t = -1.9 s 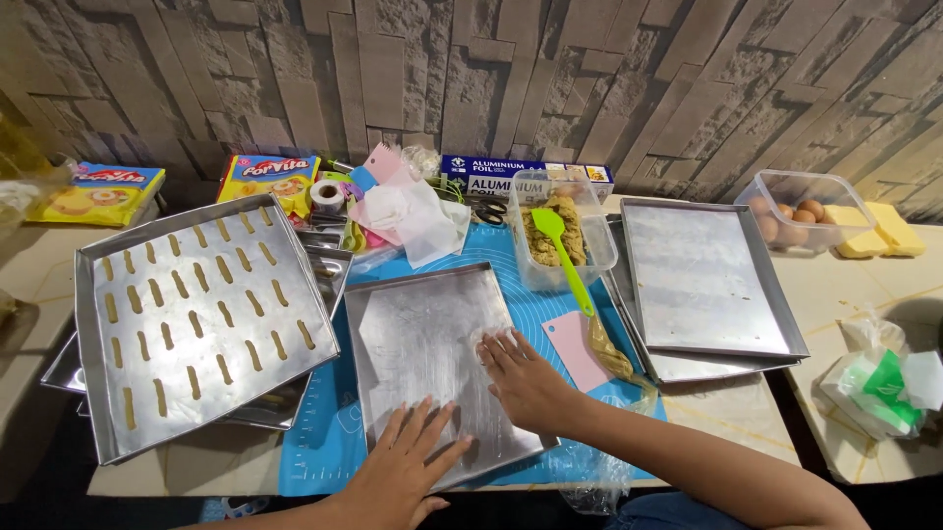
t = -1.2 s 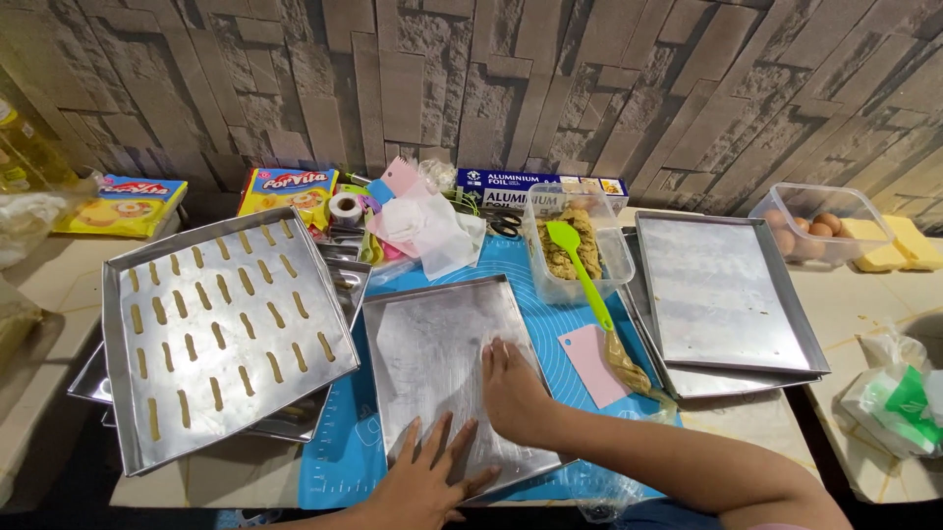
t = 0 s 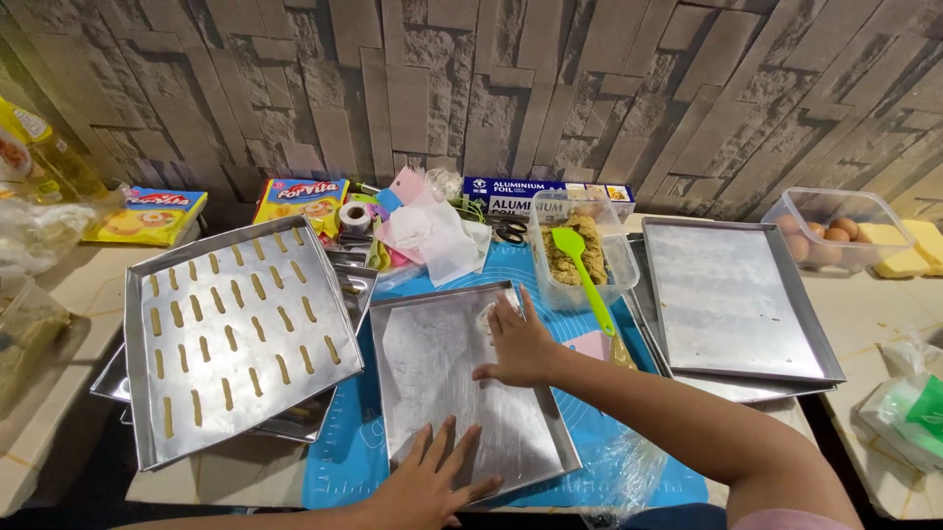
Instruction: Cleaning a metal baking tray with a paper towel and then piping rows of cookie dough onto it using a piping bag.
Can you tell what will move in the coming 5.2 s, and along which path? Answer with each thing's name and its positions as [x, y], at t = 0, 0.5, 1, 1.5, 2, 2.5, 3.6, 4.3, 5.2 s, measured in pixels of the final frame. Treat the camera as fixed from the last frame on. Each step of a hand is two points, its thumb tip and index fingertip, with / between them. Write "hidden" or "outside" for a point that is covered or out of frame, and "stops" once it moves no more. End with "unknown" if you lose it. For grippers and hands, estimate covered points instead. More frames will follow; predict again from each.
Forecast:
crumpled white paper towel: [495, 315] [499, 301] [510, 311] [494, 333] [467, 369] [515, 321] [442, 350] [406, 408] [410, 298]
left hand: outside/[506, 475] outside/[507, 475] [496, 495]/[474, 430] [470, 515]/[477, 437] outside/[508, 481] [470, 526]/[466, 414] [449, 526]/[402, 393] [448, 508]/[382, 393] [447, 506]/[418, 412]
right hand: [465, 377]/[486, 310] [473, 375]/[486, 317] [470, 375]/[494, 317] [483, 389]/[478, 333] [465, 430]/[453, 386] [498, 378]/[501, 333] [467, 388]/[431, 358] [423, 442]/[386, 420] [408, 333]/[392, 300]

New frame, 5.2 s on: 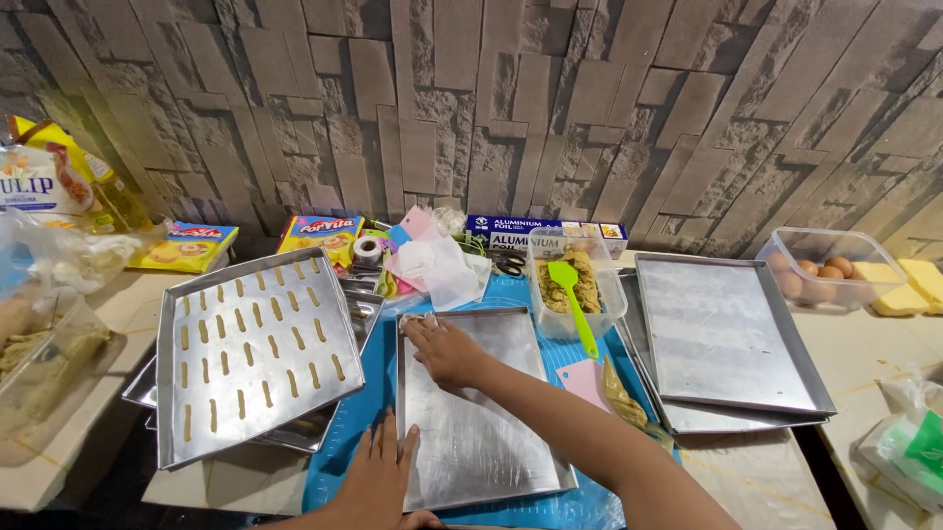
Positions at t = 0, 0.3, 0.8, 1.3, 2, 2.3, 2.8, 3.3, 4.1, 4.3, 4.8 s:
crumpled white paper towel: [417, 322] [446, 318] [525, 325] [450, 463] [424, 421] [418, 428] [432, 394] [452, 429] [498, 322] [518, 356] [486, 442]
left hand: [441, 523]/[418, 430] [447, 520]/[418, 427] [449, 512]/[419, 414] [432, 513]/[403, 413] [411, 491]/[406, 416] [416, 512]/[408, 415] [422, 521]/[406, 417] stops
right hand: [413, 354]/[400, 323] [431, 353]/[426, 319] [501, 354]/[517, 323] [436, 507]/[423, 461] [421, 482]/[400, 432] [412, 466]/[400, 455] [426, 436]/[415, 404] [454, 480]/[429, 438] [493, 352]/[479, 324] [494, 400]/[496, 364] [472, 496]/[451, 449]

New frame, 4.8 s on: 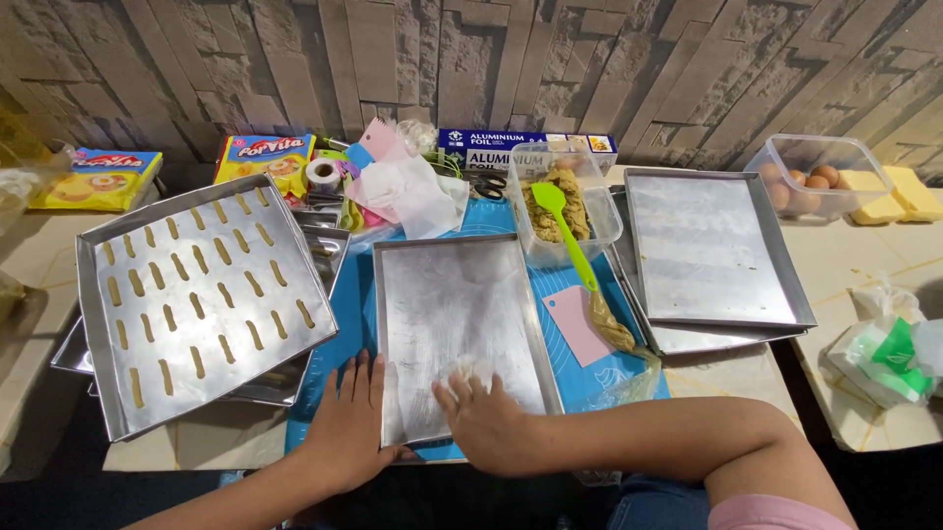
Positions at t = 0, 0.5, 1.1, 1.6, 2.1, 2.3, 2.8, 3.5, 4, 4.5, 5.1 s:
crumpled white paper towel: [470, 377] [509, 264] [488, 406] [494, 257] [499, 248] [500, 245] [488, 375] [482, 276] [500, 245] [503, 245] [484, 362]
right hand: [459, 430]/[435, 386] [498, 309]/[491, 276] [477, 464]/[451, 426] [483, 293]/[471, 260] [488, 271]/[488, 241] [484, 267]/[487, 249] [472, 434]/[469, 410] [467, 325]/[470, 304] [481, 273]/[491, 274] [487, 279]/[492, 272] [460, 416]/[436, 371]

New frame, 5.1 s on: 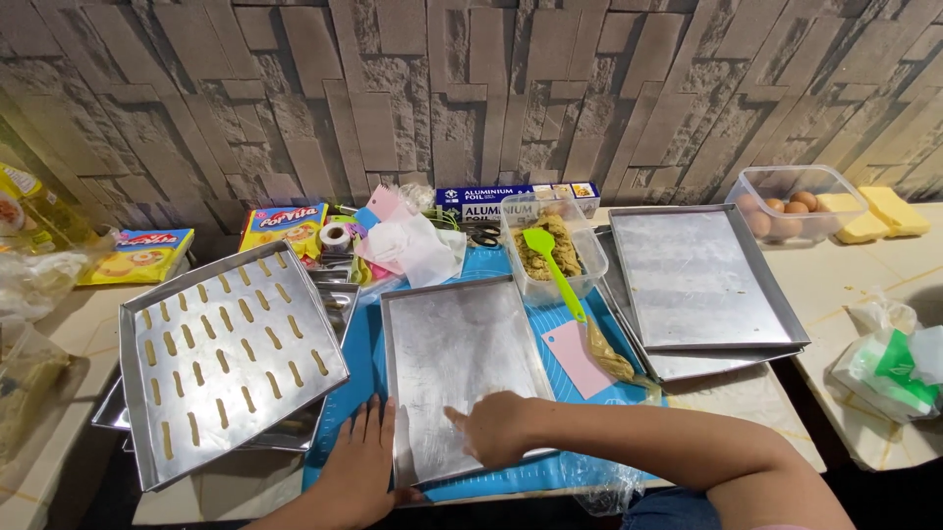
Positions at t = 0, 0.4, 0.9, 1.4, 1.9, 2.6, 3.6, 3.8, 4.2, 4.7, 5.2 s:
crumpled white paper towel: [486, 397] [475, 384] [483, 300] [500, 296] [487, 392] [406, 423] [399, 316] [411, 391] [420, 406] [452, 297] [477, 315]
left hand: [425, 500]/[392, 403] [419, 497]/[392, 403] [423, 500]/[391, 404] [422, 501]/[391, 404] [444, 501]/[445, 458] outside/[455, 492] [453, 513]/[467, 468] [453, 511]/[459, 479] [459, 516]/[463, 474] [458, 510]/[470, 469] [451, 505]/[470, 469]
right hand: [466, 451]/[442, 410] [466, 436]/[430, 400] [477, 325]/[463, 300] [486, 323]/[480, 299] [465, 445]/[435, 401] [437, 459]/[389, 428] [403, 349]/[383, 326] [417, 427]/[394, 401] [423, 446]/[402, 419] [459, 324]/[434, 300] [483, 337]/[481, 345]

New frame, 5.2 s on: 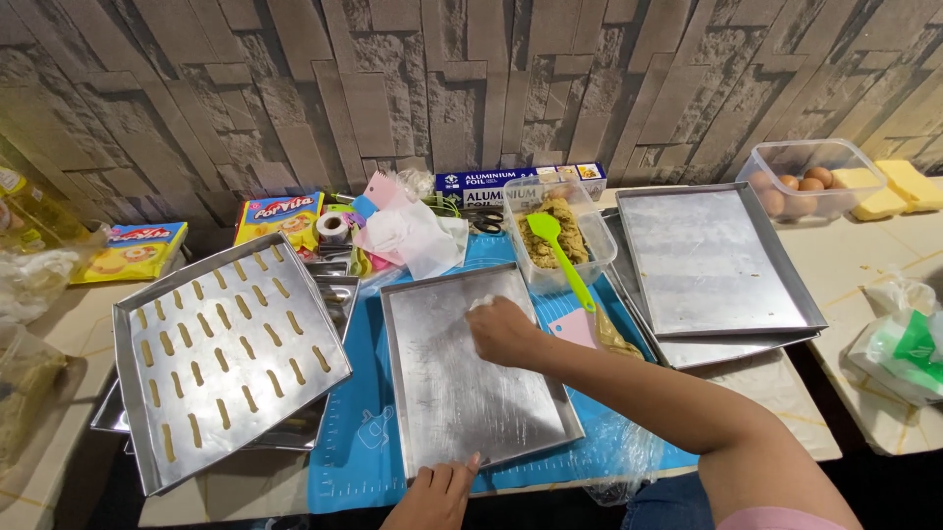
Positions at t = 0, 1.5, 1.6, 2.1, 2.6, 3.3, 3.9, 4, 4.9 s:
crumpled white paper towel: [482, 306] [473, 317] [475, 315] [473, 321] [460, 336] [470, 218] stops
left hand: [460, 498]/[478, 461] [468, 496]/[482, 459] [470, 498]/[481, 457] outside/[479, 461] outside/[481, 461] outside/[481, 461] outside/[478, 465] [463, 529]/[483, 460] [458, 523]/[480, 455]
right hand: [488, 328]/[486, 337] [475, 324]/[474, 310] [471, 334]/[476, 308] [471, 314]/[468, 316] [453, 345]/[451, 344] [473, 287]/[464, 284] [525, 339]/[526, 347] [530, 334]/[512, 328] [474, 270]/[462, 232]

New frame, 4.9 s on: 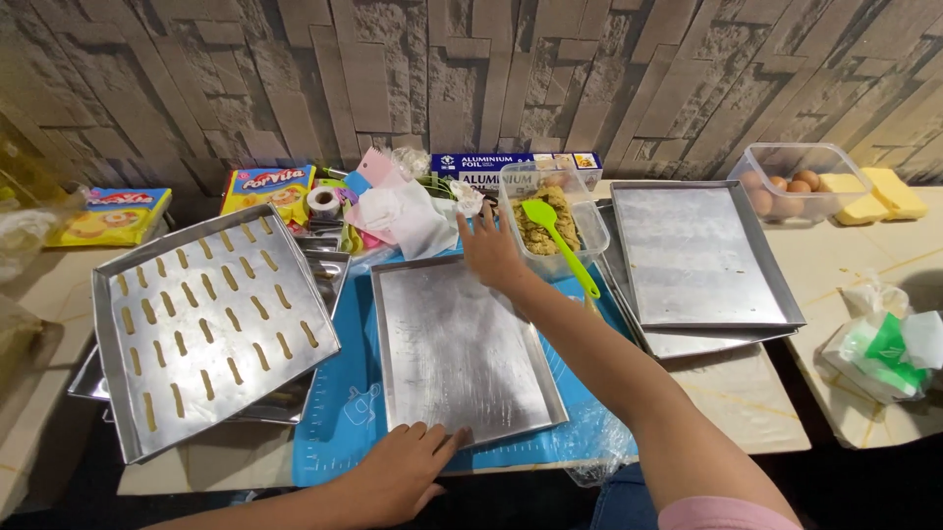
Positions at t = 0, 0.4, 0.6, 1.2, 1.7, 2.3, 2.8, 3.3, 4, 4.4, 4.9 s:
pink plastic dough scraper: [552, 306] [552, 306] [552, 306] [552, 306] [513, 306] [432, 327] [403, 356] [375, 373] [398, 375] [400, 366] [436, 279]
left hand: [443, 496]/[467, 432] [441, 503]/[464, 439] [440, 507]/[464, 455] [454, 486]/[468, 458] [413, 414]/[412, 436] [445, 485]/[425, 479] [445, 484]/[440, 473] [426, 481]/[441, 477] [435, 484]/[443, 480] [426, 480]/[438, 479] [419, 478]/[444, 471]
right hand: [468, 251]/[458, 212] [505, 318]/[490, 326] [575, 332]/[566, 350] [560, 342]/[586, 349] [594, 320]/[598, 324] [508, 325]/[505, 328] [454, 373]/[484, 357] [424, 388]/[414, 372] [428, 403]/[455, 387] [452, 370]/[457, 369] [496, 278]/[497, 283]

